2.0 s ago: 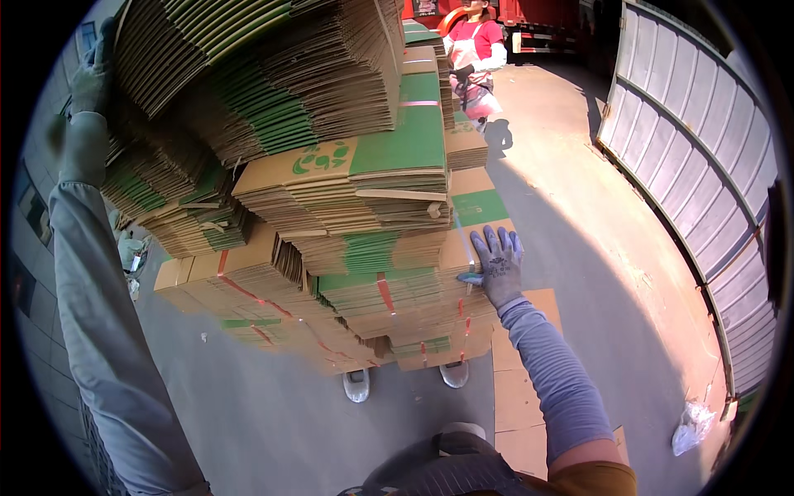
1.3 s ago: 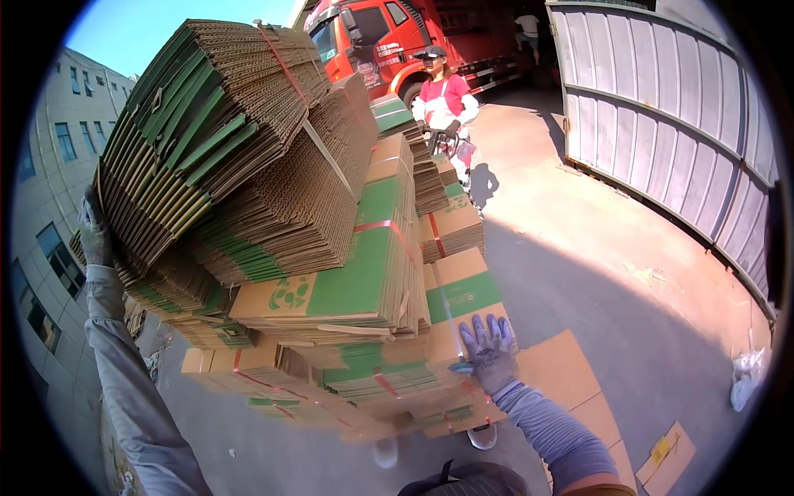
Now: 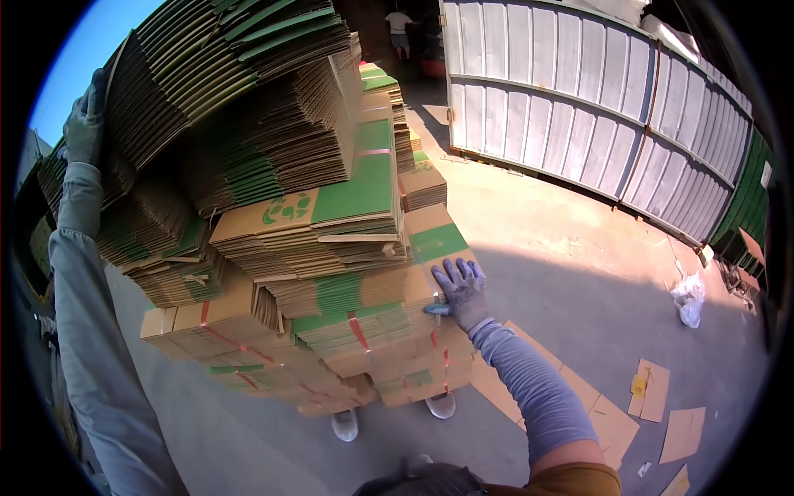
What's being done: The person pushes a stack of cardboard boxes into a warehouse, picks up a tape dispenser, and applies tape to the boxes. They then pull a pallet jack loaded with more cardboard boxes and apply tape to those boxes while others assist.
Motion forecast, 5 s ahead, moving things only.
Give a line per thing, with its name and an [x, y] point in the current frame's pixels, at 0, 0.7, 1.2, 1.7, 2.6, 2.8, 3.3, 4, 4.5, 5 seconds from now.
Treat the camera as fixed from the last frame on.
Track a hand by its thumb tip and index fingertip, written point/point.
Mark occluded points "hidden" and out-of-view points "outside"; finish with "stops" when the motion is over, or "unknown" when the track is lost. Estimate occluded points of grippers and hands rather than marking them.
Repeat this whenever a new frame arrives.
stack of flattened cardboard boxes: [292, 223] [256, 237] [193, 261] [172, 265] [151, 229] [173, 211] [197, 204] [180, 224] [285, 206] [297, 189]
left hand: [92, 102]/[98, 72] [119, 90]/[118, 60] [130, 57]/[122, 63] unknown
right hand: [430, 310]/[439, 268] [434, 308]/[442, 268] [214, 85]/[188, 13] [149, 27]/[189, 3] [77, 97]/[96, 54] [96, 64]/[122, 13] unknown

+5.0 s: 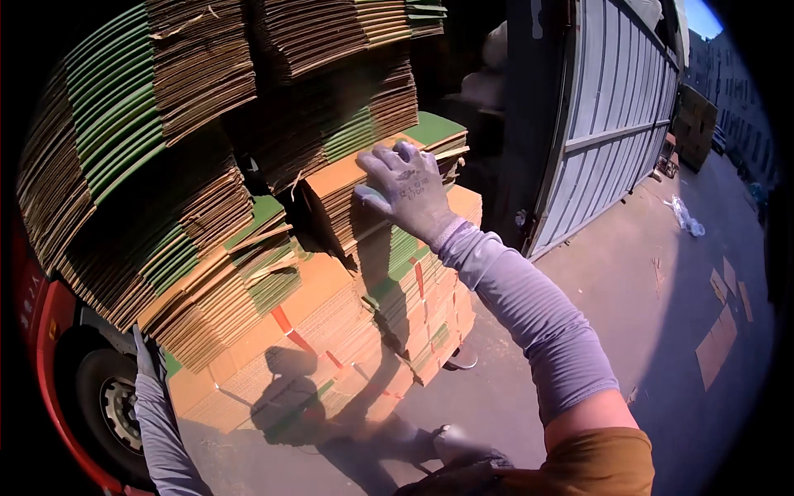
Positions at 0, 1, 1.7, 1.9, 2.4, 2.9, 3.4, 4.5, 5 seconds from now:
stack of flattened cardboard boxes: [273, 211] [279, 184] [271, 215] [272, 225] [298, 202] [303, 208] [326, 190] [337, 193] [343, 195]
left hand: [139, 329]/[155, 328] [150, 388]/[164, 378] [158, 399]/[157, 399] [171, 384]/[170, 387] [181, 345]/[178, 351] [204, 297]/[200, 303] [216, 276]/[212, 281] [239, 252]/[237, 256] [244, 246]/[242, 249]
right hand: [358, 192]/[366, 156] [452, 177]/[429, 179] [439, 177]/[418, 190] [454, 177]/[433, 186] [455, 205]/[463, 171] [486, 199]/[505, 166] [518, 219]/[539, 183] [554, 243]/[587, 211] [569, 255]/[608, 226]

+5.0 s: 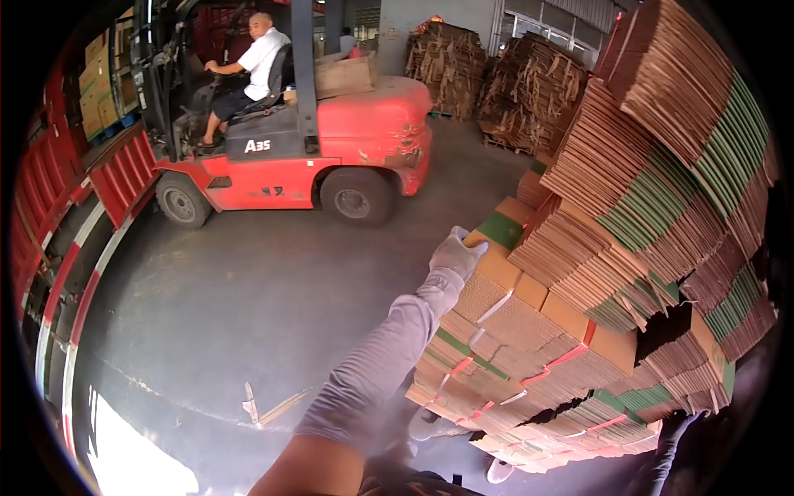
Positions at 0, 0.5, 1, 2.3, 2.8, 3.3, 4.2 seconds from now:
stack of flattened cardboard boxes: [602, 273] [626, 281] [638, 295] [582, 280] [560, 276] [565, 351] [565, 351]
left hand: [487, 244]/[469, 240] [489, 246]/[471, 240] [489, 243]/[473, 235] [481, 257]/[468, 246] [290, 242]/[292, 231] [231, 152]/[230, 150] [256, 122]/[261, 118]
right hand: [676, 406]/[700, 399] [688, 416]/[699, 408] [693, 417]/[692, 407] [510, 332]/[539, 310] [538, 315]/[557, 306] [407, 209]/[422, 201] [293, 193]/[308, 195]

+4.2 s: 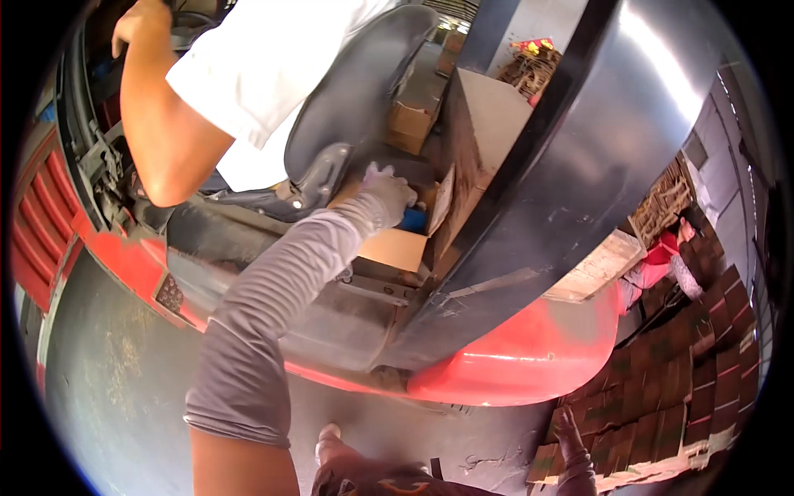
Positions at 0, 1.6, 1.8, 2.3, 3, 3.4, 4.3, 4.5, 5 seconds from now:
blue tape dispenser with yellow tape roll: [412, 217] [411, 365] [523, 457] outside outside outside outside outside hidden
left hand: [399, 219]/[404, 202] [387, 377]/[416, 347] [492, 467]/[525, 451] outside outside/[645, 495] outside outside outside unknown
right hand: [560, 422]/[563, 409] [512, 462]/[543, 438] [499, 490]/[529, 469] outside outside outside outside unknown

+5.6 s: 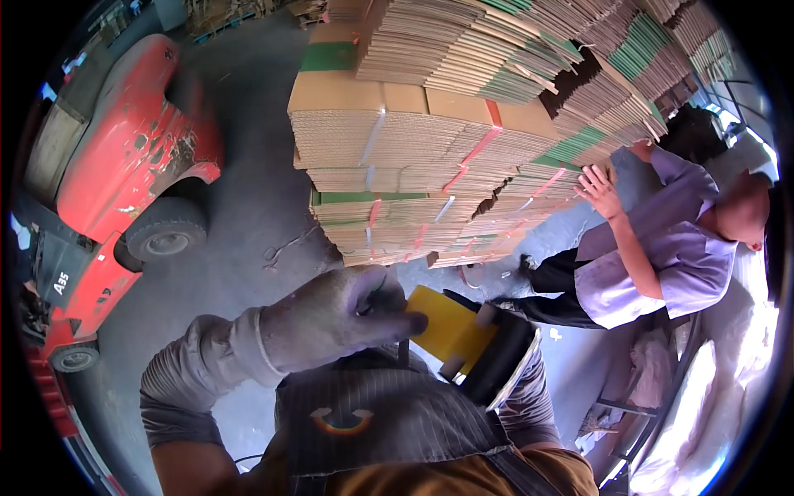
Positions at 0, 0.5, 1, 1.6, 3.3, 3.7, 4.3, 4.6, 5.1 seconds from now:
blue tape dispenser with yellow tape roll: [469, 340] [441, 319] [422, 294] [425, 195] [625, 230] [623, 203] [609, 181] [588, 127] [558, 91]
left hand: [406, 307]/[398, 317] [369, 246]/[377, 231] [357, 228]/[363, 228] [280, 132]/[272, 121] [441, 192]/[441, 190] [482, 217]/[465, 206] [534, 204]/[507, 203] [533, 235]/[508, 226] [591, 185]/[608, 202]
right hand: [472, 374]/[455, 323] [453, 352]/[459, 329] [440, 349]/[445, 299] [439, 252]/[448, 180] [633, 249]/[631, 229] [632, 225]/[626, 208] [620, 188]/[621, 187] [599, 131]/[599, 127] [564, 95]/[565, 92]

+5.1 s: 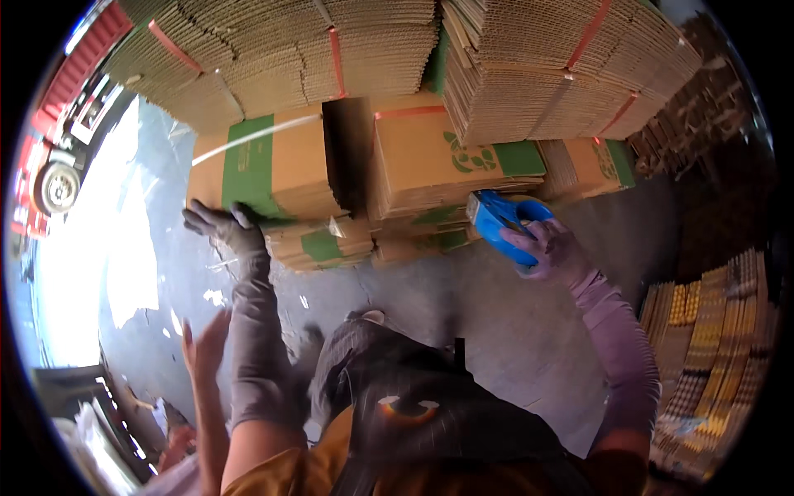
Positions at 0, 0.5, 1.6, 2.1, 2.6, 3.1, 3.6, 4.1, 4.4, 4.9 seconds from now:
blue tape dispenser with yellow tape roll: [509, 227] [539, 274] [441, 308] [383, 249] [362, 252] [545, 223] [621, 218] [612, 159] [589, 112] [560, 54]
left hand: [234, 200]/[191, 201] [451, 256]/[431, 217] [335, 327]/[267, 268] [228, 276]/[214, 278] [208, 222]/[223, 215] [324, 210]/[297, 212] [397, 183]/[343, 204] [555, 207]/[524, 212] [597, 217]/[569, 219] [563, 62]/[551, 54]
right hand: [523, 267]/[505, 233] [578, 263]/[551, 227] [475, 262]/[429, 255] [421, 294]/[374, 288] [398, 284]/[351, 268] [559, 254]/[544, 232] [630, 247]/[626, 232] [623, 166]/[623, 181] [598, 116]/[603, 128] [574, 66]/[567, 67]

